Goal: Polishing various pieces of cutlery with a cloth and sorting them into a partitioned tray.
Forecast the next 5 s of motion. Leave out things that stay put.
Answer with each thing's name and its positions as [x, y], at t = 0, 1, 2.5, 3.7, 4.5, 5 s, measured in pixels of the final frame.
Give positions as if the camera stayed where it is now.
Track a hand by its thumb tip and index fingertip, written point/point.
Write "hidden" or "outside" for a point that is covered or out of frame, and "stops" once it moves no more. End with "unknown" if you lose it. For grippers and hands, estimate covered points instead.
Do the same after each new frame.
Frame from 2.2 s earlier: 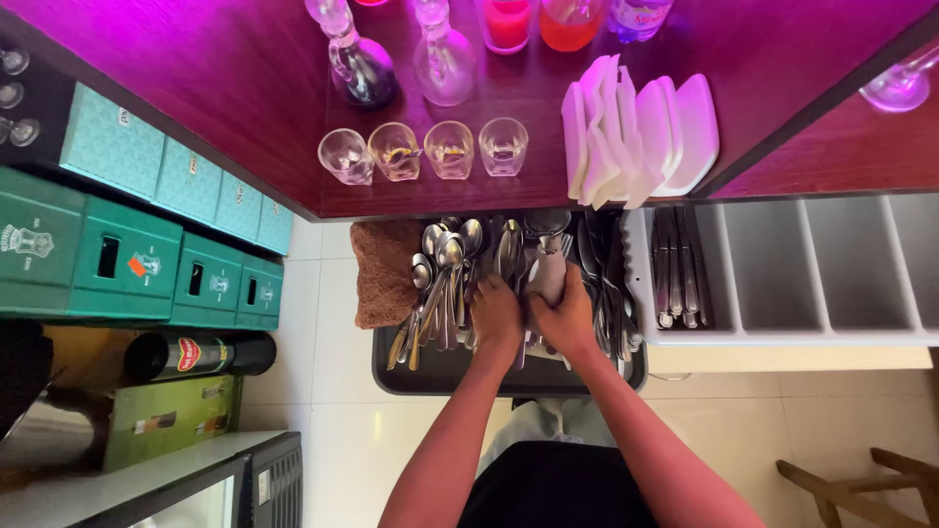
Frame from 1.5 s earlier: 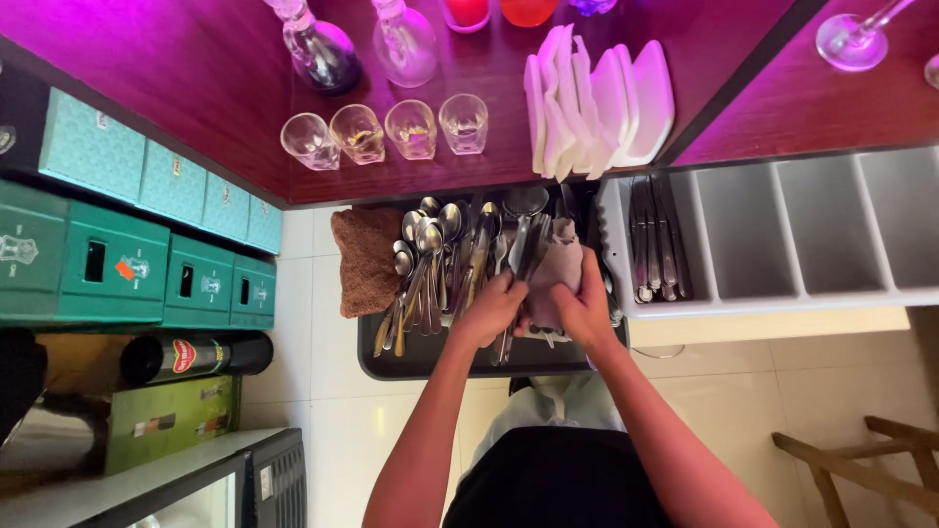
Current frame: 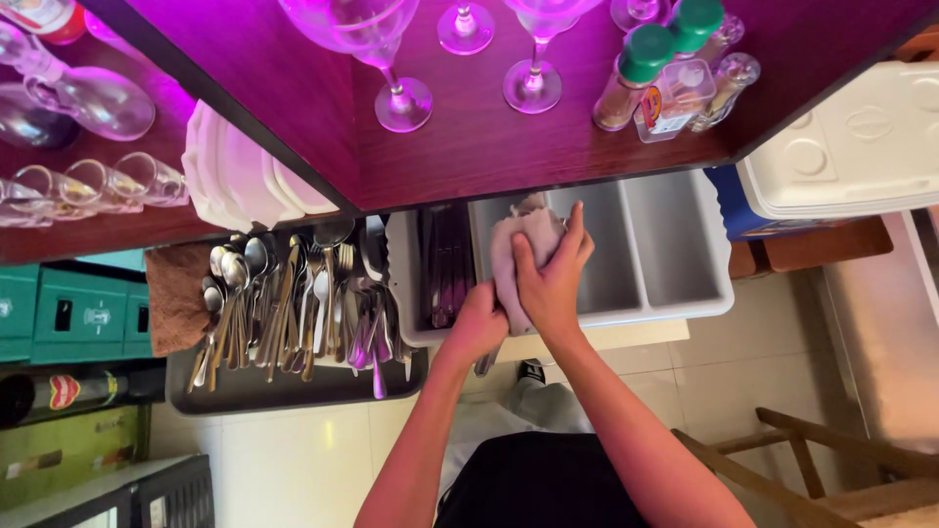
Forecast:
pale grey polishing cloth: [524, 257] [472, 258] [493, 268] [483, 247] [482, 252] [434, 264]
bunch of steel table knives: [487, 358] [441, 274] [458, 301] [445, 235] hidden hidden
left hand: [515, 301]/[517, 289] [452, 280]/[461, 274] [476, 312]/[483, 296] [461, 255]/[451, 255] [453, 275]/[457, 265] [410, 271]/[415, 272]
right hand: [521, 240]/[582, 207] [477, 218]/[485, 225] [500, 243]/[489, 248] [473, 260]/[494, 236] [463, 262]/[490, 241] [418, 281]/[438, 254]

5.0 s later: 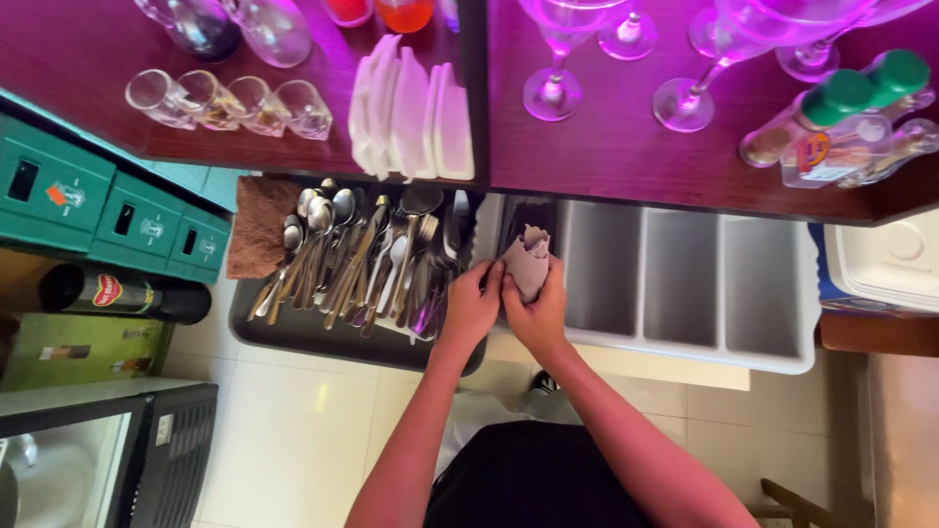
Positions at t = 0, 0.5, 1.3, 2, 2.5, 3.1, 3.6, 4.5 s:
pale grey polishing cloth: [527, 263] [412, 260] [438, 278] [443, 281] [388, 268] [398, 267] [406, 265] [609, 321]
steel table knife: hidden hidden hidden hidden hidden hidden [312, 277] [549, 298]
left hand: [500, 263]/[500, 266] [392, 270]/[394, 264] [401, 281]/[399, 274] [387, 278]/[383, 274] [341, 285]/[337, 271] [343, 277]/[341, 277] [344, 290]/[348, 272] [524, 314]/[522, 314]
right hand: [507, 275]/[533, 254] [395, 272]/[419, 248] [430, 278]/[457, 264] [437, 280]/[465, 260] [376, 274]/[401, 264] [387, 275]/[416, 262] [420, 262]/[426, 247] [642, 305]/[622, 295]

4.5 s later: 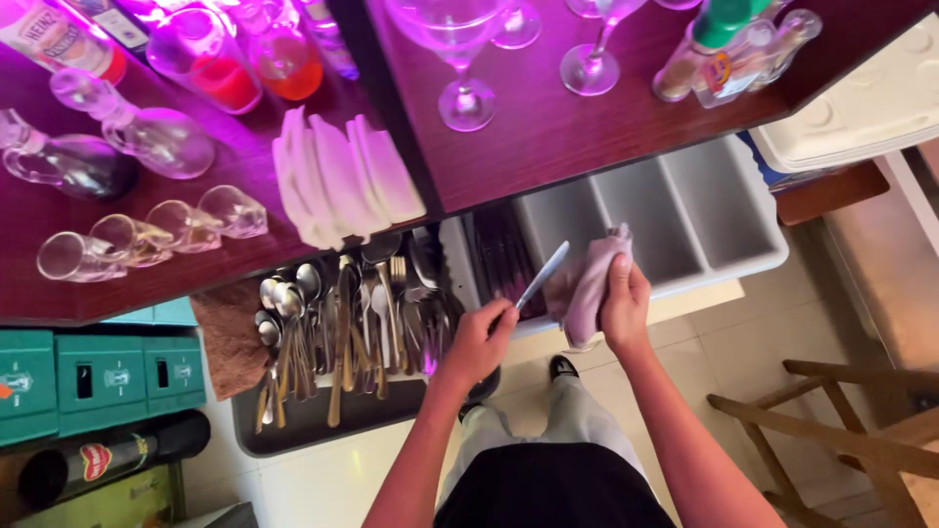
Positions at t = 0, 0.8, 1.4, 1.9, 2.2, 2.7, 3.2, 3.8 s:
pale grey polishing cloth: [593, 286] [637, 256] [597, 245] [602, 240] [596, 257] [511, 281] [421, 313] [415, 317]
steel table knife: [531, 287] [613, 252] [574, 279] [510, 251] [492, 249] hidden hidden hidden
left hand: [515, 311]/[513, 311] [600, 268]/[602, 298] [575, 259]/[586, 297] [522, 284]/[513, 270] [515, 277]/[498, 254] [453, 306]/[453, 298] [345, 350]/[332, 341] [338, 330]/[336, 324]
right hand: [617, 260]/[595, 258] [661, 212]/[630, 236] [584, 231]/[590, 250] [601, 226]/[595, 225] [604, 248]/[598, 227] [507, 284]/[514, 254] [416, 320]/[431, 290] [408, 322]/[428, 293]

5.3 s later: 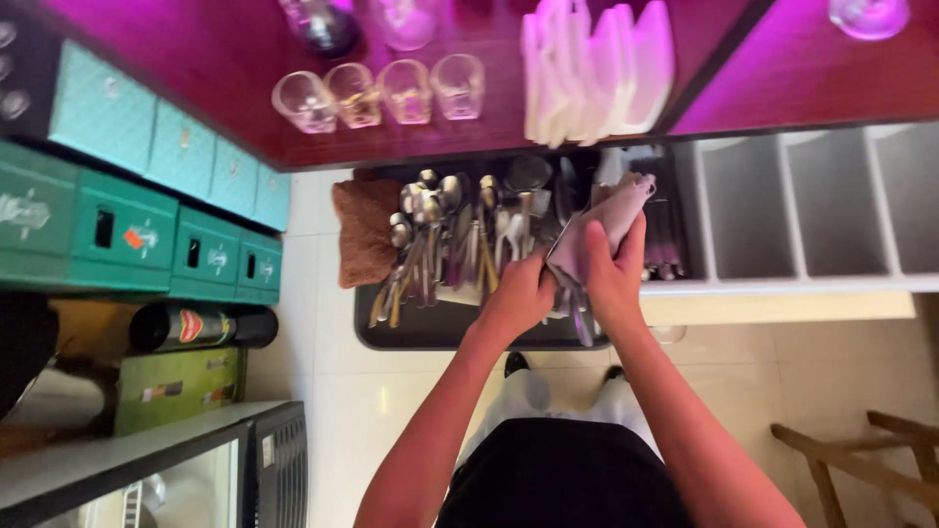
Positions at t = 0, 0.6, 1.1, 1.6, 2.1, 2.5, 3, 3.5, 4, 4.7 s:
pale grey polishing cloth: [599, 230] [819, 240] outside [898, 229] [802, 258] [811, 204] [739, 225] [726, 225] [622, 244] [556, 252]
pair of steel table knives: [552, 252] [780, 283] [880, 253] [837, 287] [727, 286] [730, 261] [669, 234] hidden hidden hidden
left hand: [553, 270]/[555, 257] [772, 294]/[764, 287] [854, 275]/[838, 277] [854, 307]/[841, 313] [744, 305]/[731, 306] [724, 283]/[708, 280] [686, 236]/[683, 239] [681, 239]/[675, 222] [528, 267]/[520, 250] [499, 246]/[480, 236]
right hand: [593, 229]/[612, 196] [799, 233]/[823, 231] outside [893, 212]/[873, 216] [780, 265]/[782, 250] [834, 179]/[799, 196] [763, 218]/[766, 210] [741, 220]/[743, 216] [612, 250]/[633, 234] [545, 255]/[567, 241]

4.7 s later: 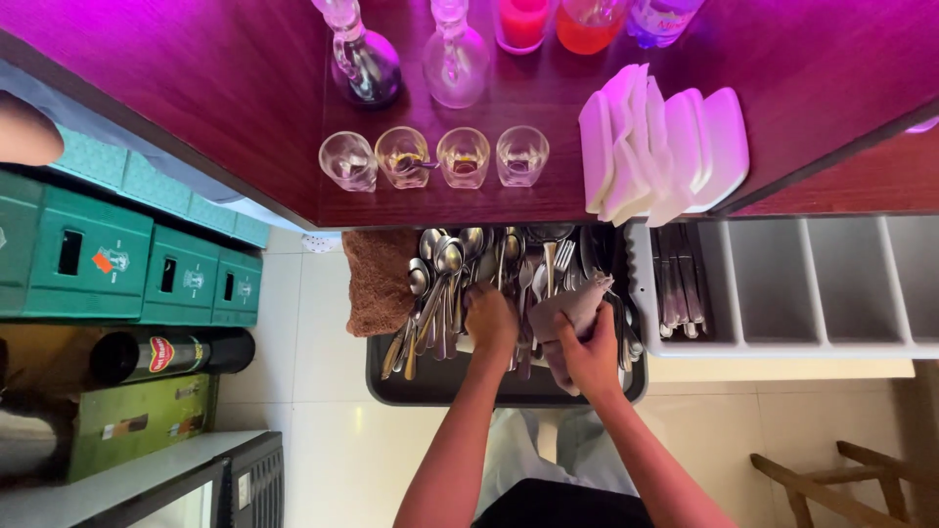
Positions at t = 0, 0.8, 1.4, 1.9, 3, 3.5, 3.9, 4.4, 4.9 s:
pale grey polishing cloth: [569, 314] [570, 317] [610, 339] [699, 324] [877, 313] [817, 323] [829, 327] [919, 316] [896, 288]
small bunch of steel knives: hidden [506, 274] [527, 305] [656, 352] [775, 301] [797, 293] [821, 295] [833, 332] [720, 292]
left hand: [504, 297]/[484, 286] [502, 301]/[491, 299] [532, 337]/[526, 345] [674, 381]/[668, 372] [756, 326]/[765, 344] [793, 352]/[791, 327] [805, 350]/[800, 333] [850, 337]/[828, 334] [728, 311]/[710, 304]
right hand: [559, 317]/[581, 302] [564, 318]/[583, 310] [657, 326]/[619, 315] [738, 308]/[746, 297] outside/[894, 260] [843, 283]/[822, 280] [864, 283]/[840, 290] [906, 305]/[916, 297] [887, 271]/[884, 271]

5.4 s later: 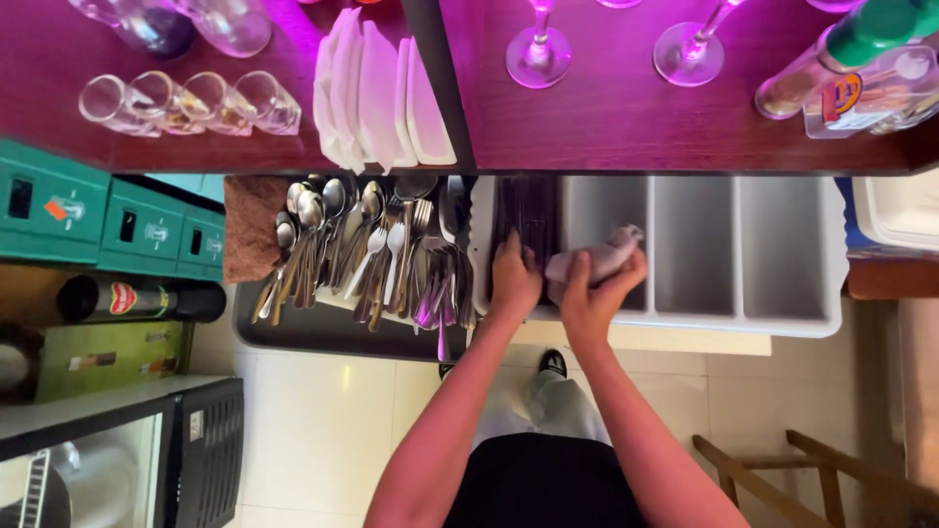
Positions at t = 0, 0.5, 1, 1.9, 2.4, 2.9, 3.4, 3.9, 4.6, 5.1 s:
pale grey polishing cloth: [596, 260] [580, 255] [445, 250] [516, 294] [510, 279] [403, 249] [365, 240] [350, 264] stops
left hand: [527, 249]/[515, 226] [513, 275]/[519, 257] [360, 277]/[364, 264] [427, 293]/[406, 279] [424, 280]/[415, 277] [361, 263]/[354, 241] [345, 278]/[335, 247] [406, 278]/[406, 252] [559, 286]/[561, 264] [617, 267]/[616, 239]
right hand: [580, 255]/[625, 242] [555, 257]/[585, 240] [403, 252]/[427, 225] [510, 288]/[522, 266] [498, 276]/[513, 257] [399, 273]/[413, 236] [356, 274]/[353, 242] [465, 292]/[474, 258] [615, 301]/[622, 271] [680, 285]/[686, 255]

